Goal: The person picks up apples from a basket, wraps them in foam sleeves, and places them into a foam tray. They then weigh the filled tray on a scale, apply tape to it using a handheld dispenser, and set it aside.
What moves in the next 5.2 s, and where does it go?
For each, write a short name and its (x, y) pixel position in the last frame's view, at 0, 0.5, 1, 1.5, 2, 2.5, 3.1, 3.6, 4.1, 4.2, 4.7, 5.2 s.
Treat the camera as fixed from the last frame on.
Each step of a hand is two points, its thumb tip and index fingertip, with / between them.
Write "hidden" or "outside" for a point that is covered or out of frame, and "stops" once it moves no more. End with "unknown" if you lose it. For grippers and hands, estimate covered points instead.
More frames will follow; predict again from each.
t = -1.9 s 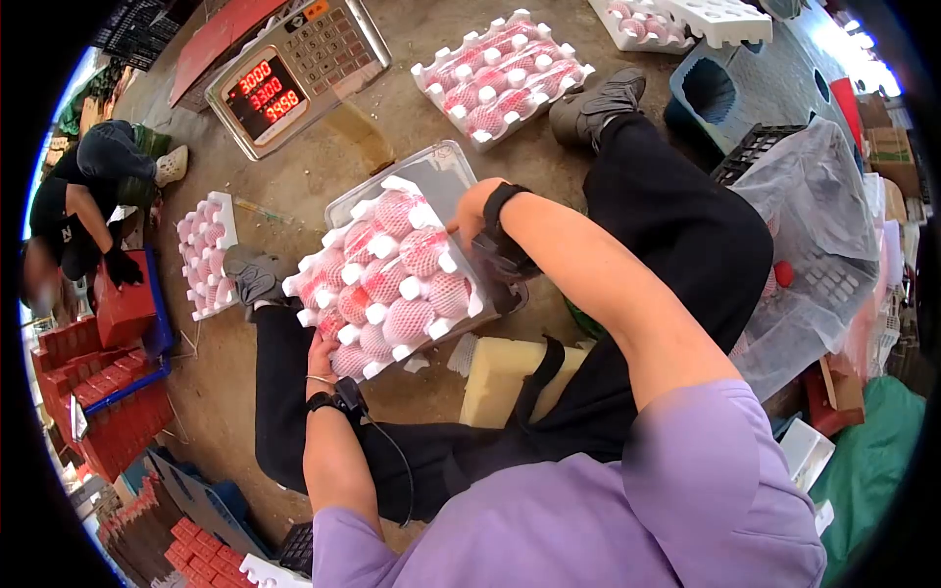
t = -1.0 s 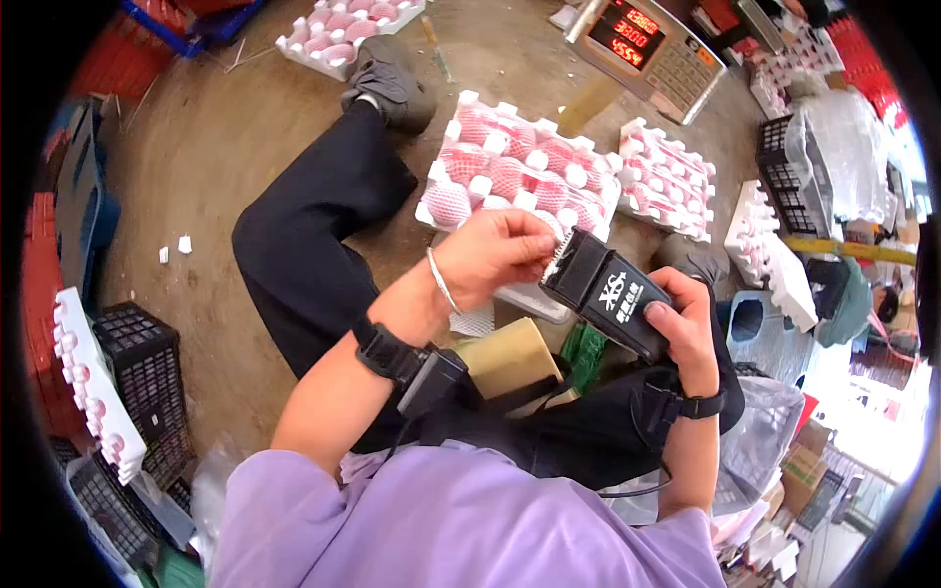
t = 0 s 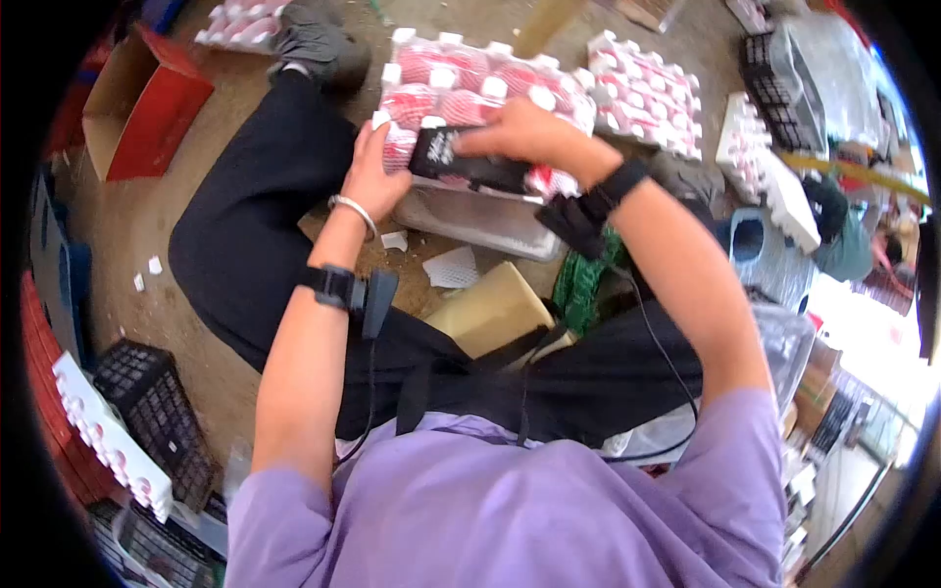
foam tray packed with apples: (485, 106) (500, 122) (499, 122) (483, 125) (520, 128) (648, 84) (654, 92) stops
black tape dispenser: (470, 159) (679, 200) (597, 186) (596, 230) (593, 264) stops
left hand: (404, 165)/(388, 125) (430, 183)/(413, 136) (421, 177)/(393, 132) (401, 134)/(407, 138) (435, 131)/(449, 134) (631, 98)/(633, 106) unknown
right hand: (463, 143)/(492, 143) (686, 199)/(699, 190) (609, 192)/(623, 190) (609, 208)/(608, 213) (612, 168)/(599, 178) (784, 272)/(777, 262) unknown

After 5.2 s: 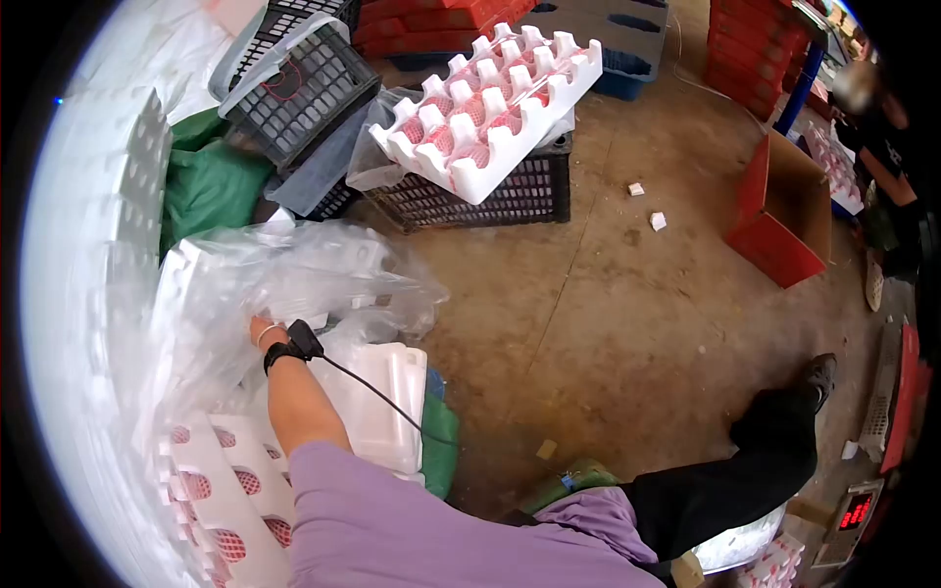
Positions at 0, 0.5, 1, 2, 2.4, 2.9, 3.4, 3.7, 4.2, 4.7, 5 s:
white foam tray with holes: hidden hidden hidden (582, 409) (787, 449) (799, 495) (744, 534) stops
large clear plastic bag: (301, 287) (266, 273) (284, 242) (262, 466) hidden hidden hidden hidden hidden hidden hidden
left hand: (257, 307)/(262, 311) (158, 242)/(160, 245) (261, 235)/(271, 224) (566, 441)/(606, 380) (732, 445)/(786, 384) (809, 429)/(811, 410) (790, 475)/(795, 452) outside outside outside outside
right hand: (794, 585)/(800, 580) (820, 564)/(820, 561) (814, 552)/(819, 545) (763, 578)/(770, 570) outside outside outside outside outside outside outside

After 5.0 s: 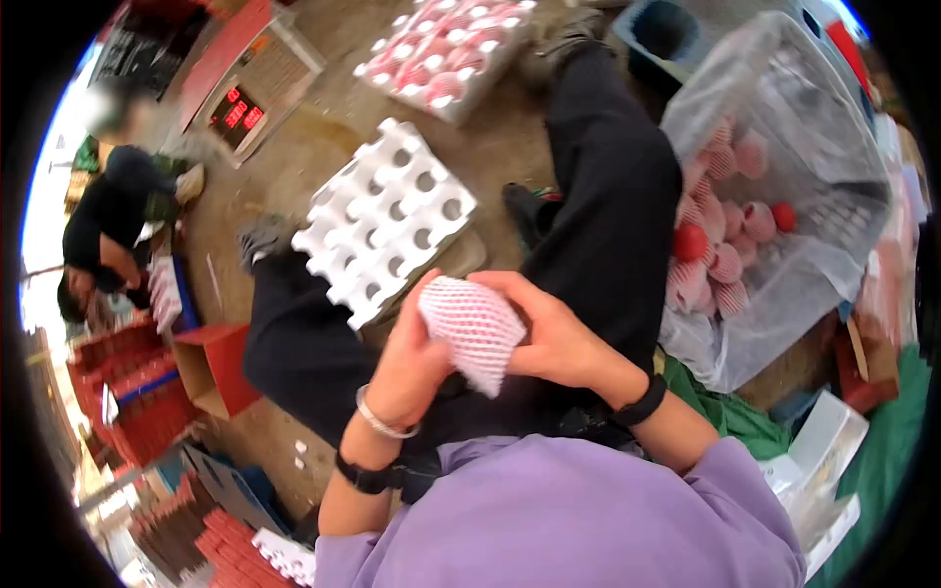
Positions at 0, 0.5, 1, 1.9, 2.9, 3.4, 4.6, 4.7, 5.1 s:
apple in pink foam sleeve: (470, 326) (415, 332) hidden hidden (310, 235) (307, 228) (316, 234) stops
apple in pink foam sleeve: hidden hidden hidden (745, 145) (317, 189) (331, 205) (340, 205) stops
apple in pink foam sleeve: hidden hidden hidden hidden hidden hidden (720, 125) (749, 147) (703, 382)
left hand: (449, 333)/(437, 278) (414, 377)/(369, 301) (311, 254)/(302, 232) (331, 245)/(307, 224) (331, 254)/(312, 220) (331, 251)/(306, 223) (373, 307)/(367, 274) (394, 293)/(387, 257) (619, 414)/(622, 340)
right hand: (492, 361)/(477, 281) (422, 364)/(408, 300) (453, 312)/(448, 267) (727, 143)/(752, 135) (316, 194)/(343, 158) (334, 201)/(356, 184) (703, 135)/(729, 122) (728, 153)/(751, 147) (727, 147)/(720, 142)

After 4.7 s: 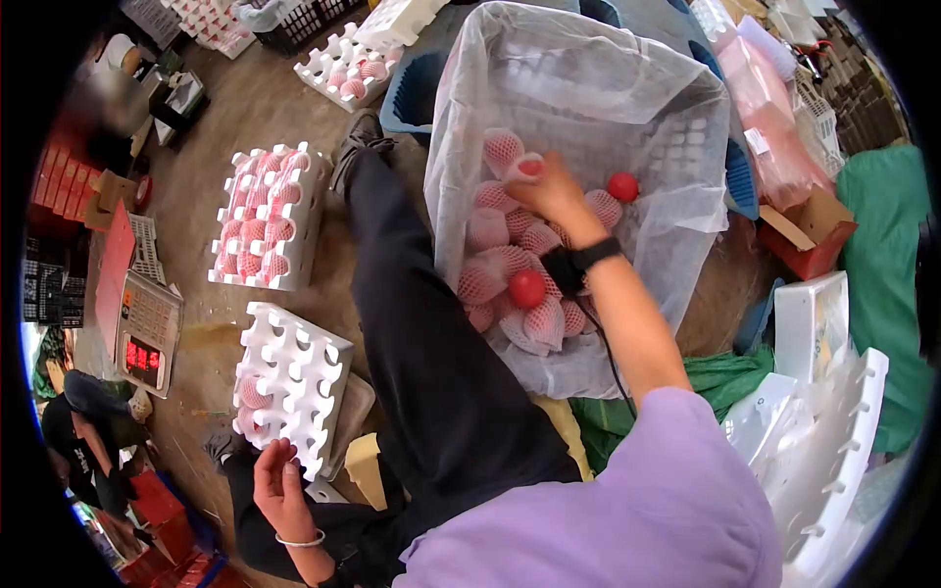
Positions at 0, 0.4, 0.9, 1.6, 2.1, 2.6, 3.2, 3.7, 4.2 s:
apple in pink foam sleeve: (525, 171) (426, 498) (326, 485) (318, 500) (267, 486) (271, 430) (273, 429) stops
apple in pink foam sleeve: hidden hidden hidden (546, 229) (263, 411) (276, 409) stops
apple in pink foam sleeve: hidden hidden hidden hidden hidden hidden (522, 359) (597, 243) (455, 462)
apple in pink foam sleeve: (501, 148) (501, 148) (596, 137) (581, 190) stops
left hand: (290, 466)/(275, 443) (416, 518)/(431, 449) (298, 480)/(317, 459) (281, 497)/(300, 477) (261, 492)/(256, 467) (281, 441)/(256, 423) (296, 436)/(256, 419) (299, 467)/(280, 451) (418, 485)/(422, 408)
right hand: (510, 189)/(536, 163) (498, 191)/(495, 187) (536, 162)/(547, 138) (568, 224)/(518, 213) (259, 442)/(238, 406) (271, 419)/(267, 418) (294, 403)/(290, 376) (581, 238)/(591, 225) (576, 272)/(577, 245)

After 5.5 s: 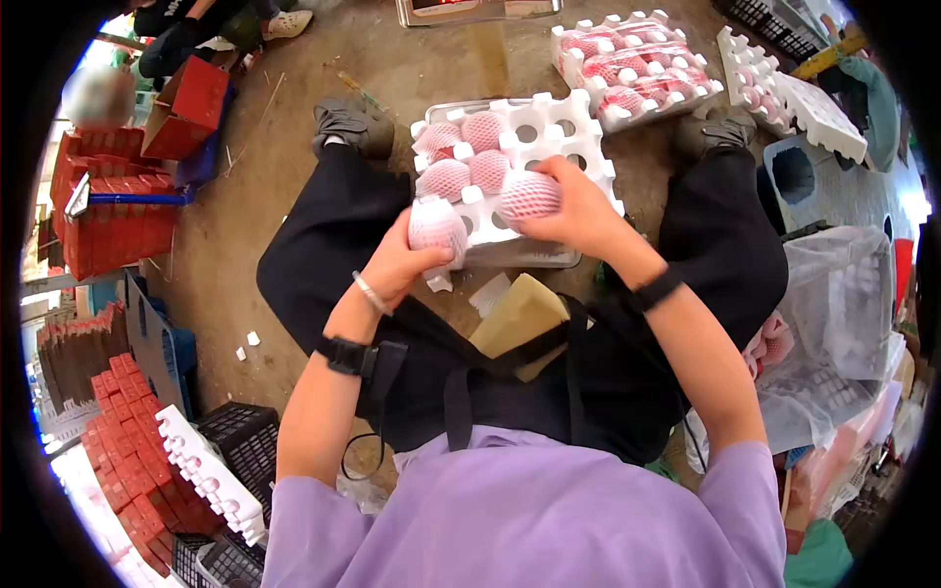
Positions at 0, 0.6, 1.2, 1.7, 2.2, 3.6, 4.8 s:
apple in pink foam sleeve: (437, 231) (452, 218) hidden hidden (469, 233) stops
apple in pink foam sleeve: (529, 197) (497, 210) stops
apple in pink foam sleeve: hidden hidden (782, 377) (752, 368) (680, 405) (578, 327) (522, 111)
apple in pink foam sleeve: hidden hidden hidden hidden hidden (722, 342) (590, 109)
left hand: (447, 253)/(445, 209) (455, 231)/(456, 205) (442, 234)/(440, 198) (573, 276)/(578, 239) (698, 398)/(677, 368) (559, 325)/(554, 276) (520, 142)/(506, 94)
right hand: (526, 227)/(540, 175) (505, 217)/(509, 195) (607, 264)/(614, 239) (745, 372)/(761, 361) (730, 321)/(745, 299) (728, 343)/(743, 335) (600, 129)/(599, 103)

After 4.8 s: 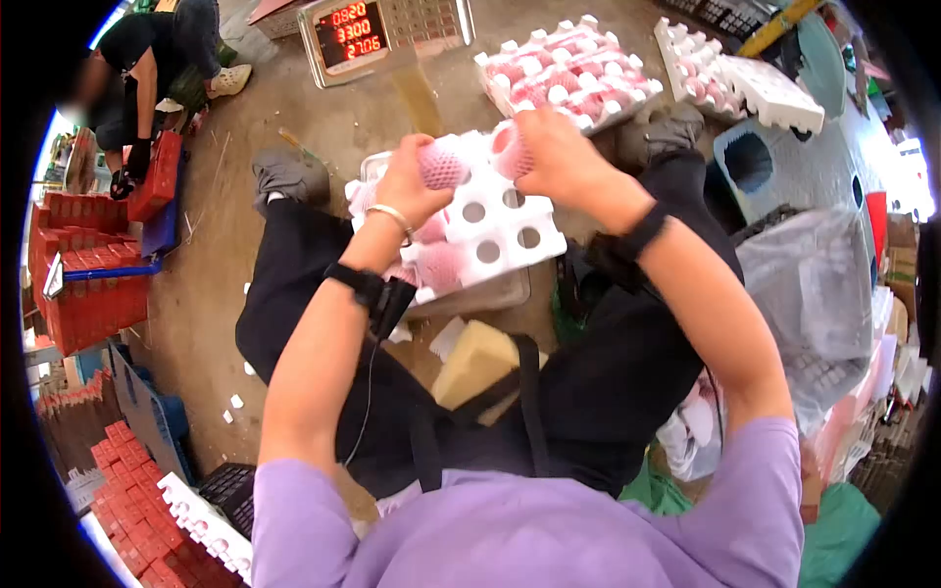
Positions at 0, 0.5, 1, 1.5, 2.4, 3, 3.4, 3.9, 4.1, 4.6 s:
white foam tray with holes: (456, 213) (456, 213) (456, 213) (481, 228) (455, 219) stops
apple in pink foam sleeve: (512, 150) (492, 150) stops
apple in pink foam sleeve: hidden hidden hidden (726, 292) (599, 437) (508, 388) (501, 382) (493, 372) (473, 369) (467, 214)
apple in pink foam sleeve: hidden hidden hidden hidden (686, 387) (686, 387) (677, 366) (721, 395) (730, 390) (534, 188)
apple in pink foam sleeve: hidden hidden hidden hidden (731, 364) (782, 364) (782, 317) (782, 317) (782, 317) hidden
left hand: (447, 195)/(426, 146) (453, 171)/(453, 150) (449, 189)/(451, 159) (453, 271)/(448, 230) (586, 431)/(585, 396) (481, 380)/(502, 361) (473, 372)/(489, 356) (463, 364)/(483, 346) (441, 365)/(465, 344) (471, 232)/(459, 186)
right hand: (525, 171)/(521, 141) (498, 150)/(489, 140) (470, 165)/(474, 160) (706, 294)/(726, 291) (709, 367)/(720, 355) (714, 373)/(719, 360) (674, 363)/(690, 338) (736, 404)/(736, 377) (749, 399)/(744, 370) (547, 214)/(543, 166)

